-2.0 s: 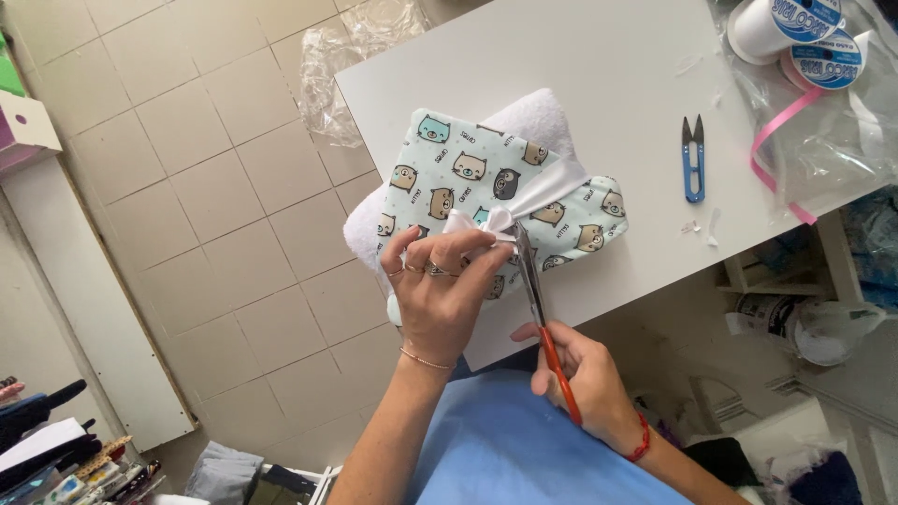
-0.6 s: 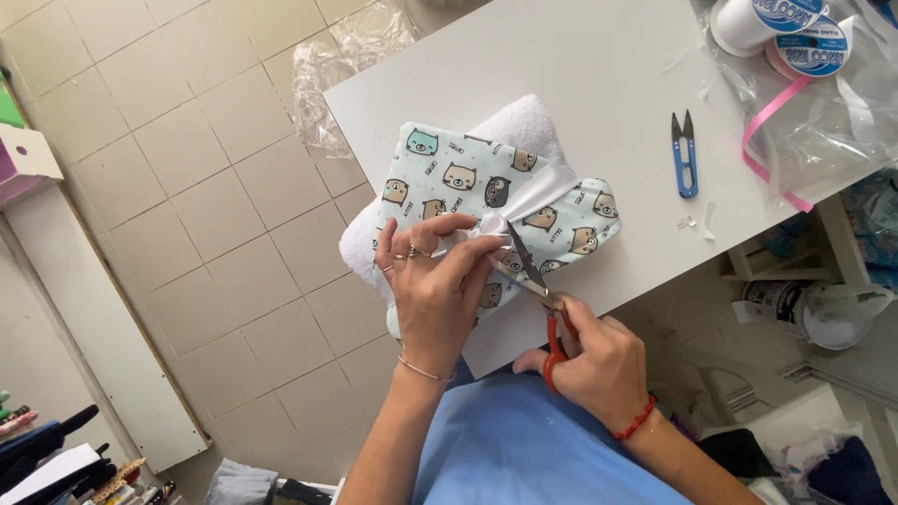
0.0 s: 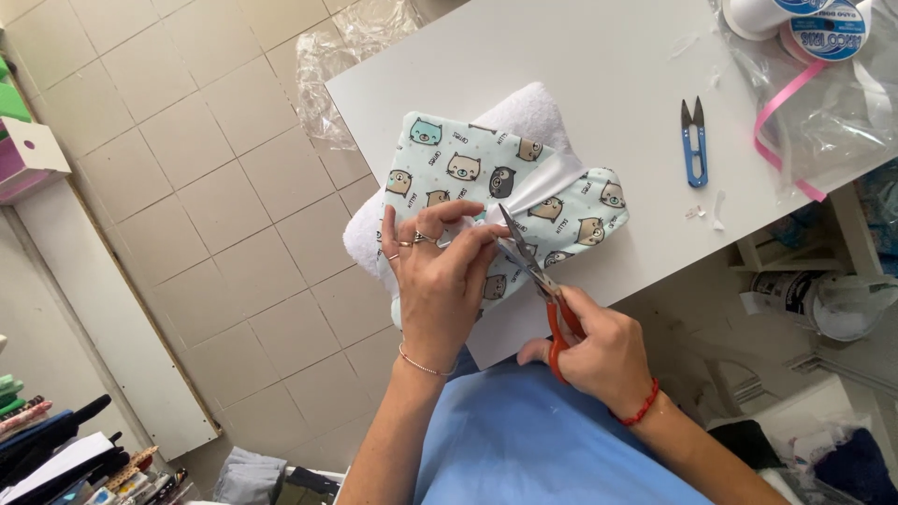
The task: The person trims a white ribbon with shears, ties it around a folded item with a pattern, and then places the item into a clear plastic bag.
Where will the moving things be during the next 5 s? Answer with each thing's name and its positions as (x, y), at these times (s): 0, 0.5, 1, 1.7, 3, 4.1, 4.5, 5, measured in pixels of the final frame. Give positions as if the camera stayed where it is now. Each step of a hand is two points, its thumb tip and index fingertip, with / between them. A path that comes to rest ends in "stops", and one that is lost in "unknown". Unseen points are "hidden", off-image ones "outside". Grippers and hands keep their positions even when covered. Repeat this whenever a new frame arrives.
red-handled shears: (547, 288) (542, 279) (688, 225) (671, 201) stops
folded bear-print towel tied with white ribbon: (484, 194) (484, 196) (477, 201) (473, 211) stops
left hand: (495, 235)/(503, 233) (502, 236)/(498, 237) (500, 299)/(509, 300) (478, 267)/(468, 280) (460, 230)/(448, 248) (476, 262)/(446, 282) (470, 256)/(461, 258) (478, 266)/(472, 276)
right hand: (514, 352)/(550, 311) (506, 340)/(536, 287) (641, 271)/(660, 236) (672, 224)/(675, 189) (493, 202)/(483, 204) (493, 192)/(481, 181) (502, 244)/(504, 225) (507, 227)/(506, 229)

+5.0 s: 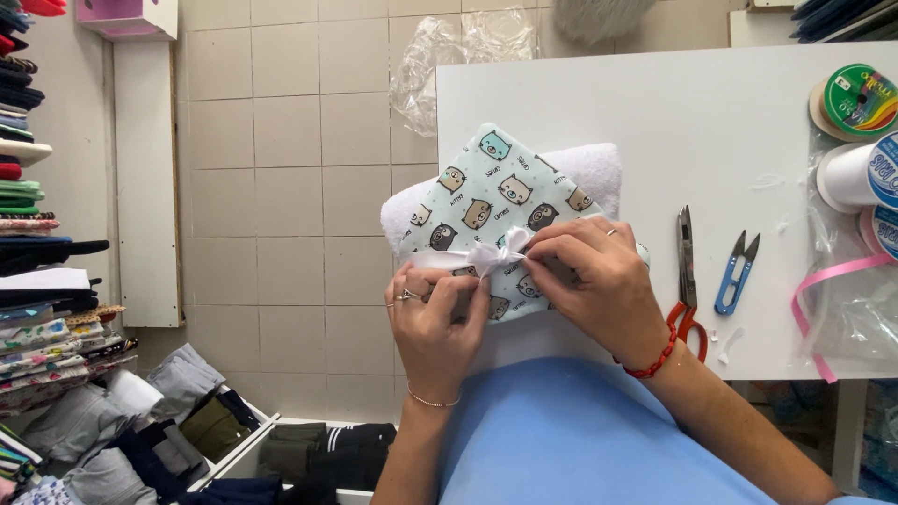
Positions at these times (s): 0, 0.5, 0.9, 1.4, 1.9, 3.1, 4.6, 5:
folded bear-print towel tied with white ribbon: (505, 227) (503, 230) (498, 242) (515, 246) (510, 238) (520, 239) stops
left hand: (485, 280)/(476, 285) (470, 283)/(451, 284) (385, 262)/(358, 244) (393, 266)/(395, 227) (505, 309)/(512, 305) (478, 256)/(468, 237) (474, 223)/(461, 225) (385, 223)/(375, 211)
right hand: (528, 257)/(526, 258) (541, 259)/(544, 253) (638, 181)/(632, 163) (629, 284)/(634, 250) (632, 293)/(627, 283) (555, 269)/(559, 253) (530, 277)/(540, 270) (629, 248)/(636, 242)

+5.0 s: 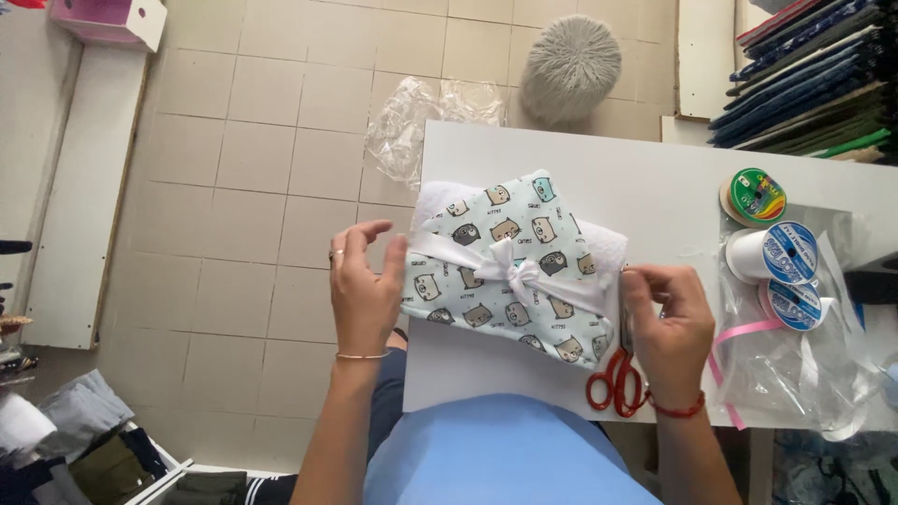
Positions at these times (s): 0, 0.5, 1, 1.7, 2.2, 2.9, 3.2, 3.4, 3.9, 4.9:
left hand: (413, 236)/(399, 226) (309, 273)/(319, 275) (309, 294)/(317, 301) (252, 311)/(263, 319) (255, 298)/(266, 304) (286, 310)/(295, 319) (378, 249)/(384, 245) (483, 251)/(459, 239) (398, 194)/(393, 183) outside
right hand: (616, 278)/(621, 274) (556, 369)/(573, 326) (524, 363)/(528, 355) (506, 307)/(514, 305) (539, 503)/(566, 494) (446, 285)/(447, 283) (440, 411)/(444, 420) (532, 423)/(533, 433) (601, 372)/(612, 354) outside

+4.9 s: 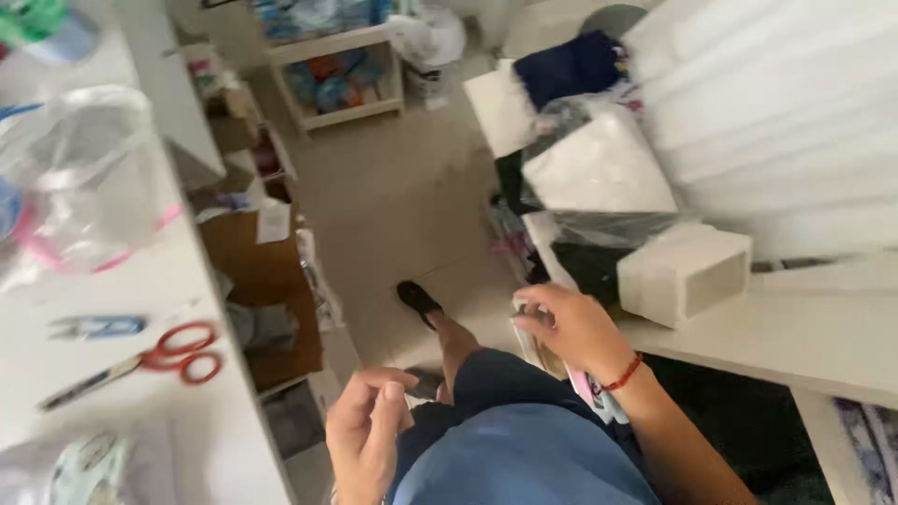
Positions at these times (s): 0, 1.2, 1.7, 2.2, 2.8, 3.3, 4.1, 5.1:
clear plastic bag: hidden (692, 290) (712, 277) (709, 273) (725, 288) (748, 315) (625, 243) (543, 285)
left hand: (392, 377)/(414, 384) (632, 292)/(628, 293) (681, 285)/(650, 274) (714, 283)/(704, 266) (674, 296)/(677, 296) (681, 307)/(696, 284) (641, 308)/(612, 272) (569, 288)/(560, 286)
right hand: (514, 314)/(510, 294) (703, 289)/(697, 295) (737, 284)/(743, 294) (720, 284)/(720, 284) (798, 276)/(781, 294) (896, 290)/(897, 315) (644, 219)/(634, 223) (575, 301)/(571, 278)

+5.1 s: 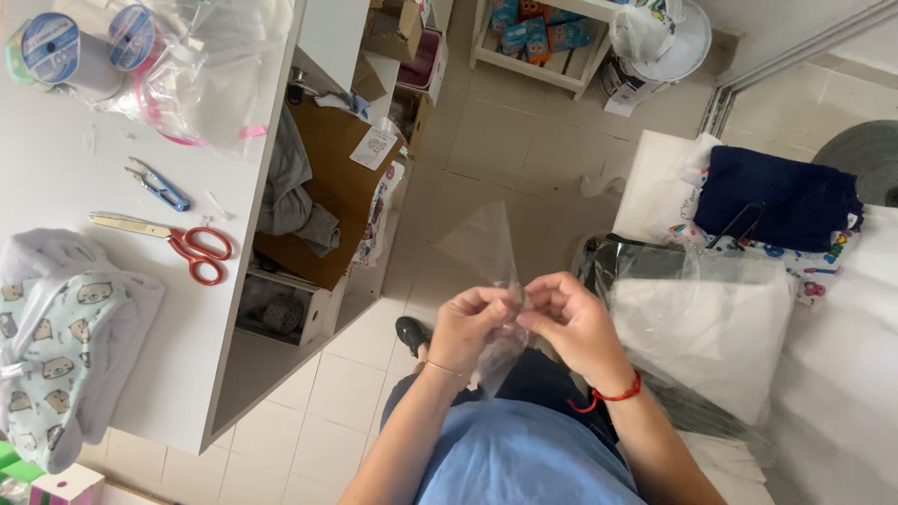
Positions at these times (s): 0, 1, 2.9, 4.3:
folded bear-print towel tied with white ribbon: (67, 344) (67, 344) (67, 344) (102, 297)
clear plastic bag: (491, 288) (531, 239) (502, 293) hidden
left hand: (516, 300)/(512, 294) (520, 286)/(508, 267) (403, 353)/(438, 305) unknown
right hand: (518, 316)/(526, 289) (592, 281)/(575, 256) (505, 345)/(478, 322) outside

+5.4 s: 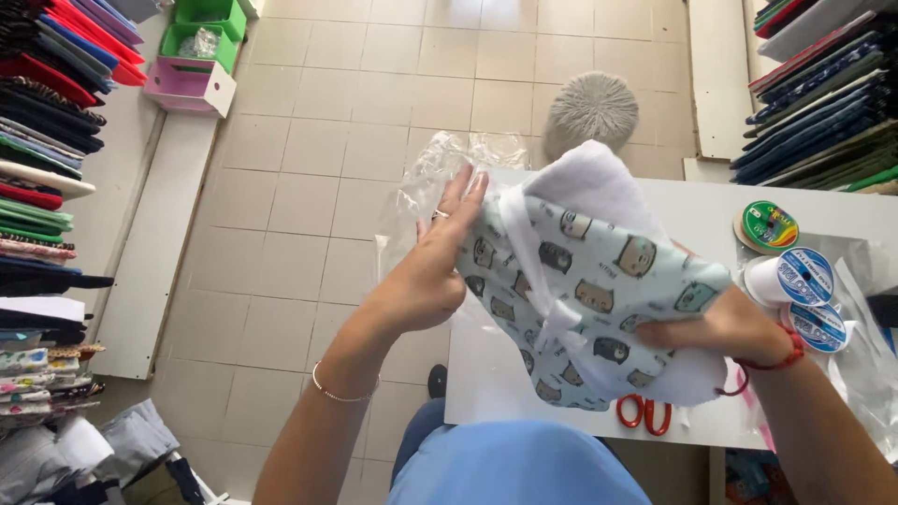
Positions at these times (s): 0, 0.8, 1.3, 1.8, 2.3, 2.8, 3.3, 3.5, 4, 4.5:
folded bear-print towel tied with white ribbon: (589, 281) (606, 311) (596, 319) (594, 306) (560, 308) (529, 290) (531, 305) (537, 306) (552, 311) (546, 320)
clear plastic bag: (442, 224) (575, 158) (558, 183) (566, 195) (551, 205) (526, 203) (523, 219) (538, 246) (549, 294) (549, 310)
left hand: (440, 286)/(488, 178) (567, 264)/(600, 253) (520, 277)/(526, 258) (517, 283)/(514, 284) (571, 293)/(584, 271) (612, 317)/(625, 315) (488, 342)/(476, 327) (462, 356)/(470, 354) (452, 373)/(465, 359) (509, 348)/(461, 299)
right hand: (640, 342)/(618, 270) (664, 322)/(653, 332) (642, 324)/(648, 342) (638, 317)/(606, 304) (608, 319)/(596, 295) (604, 314)/(593, 293) (614, 322)/(620, 310) (620, 370)/(626, 362) (649, 407)/(636, 391) (618, 369)/(612, 337)

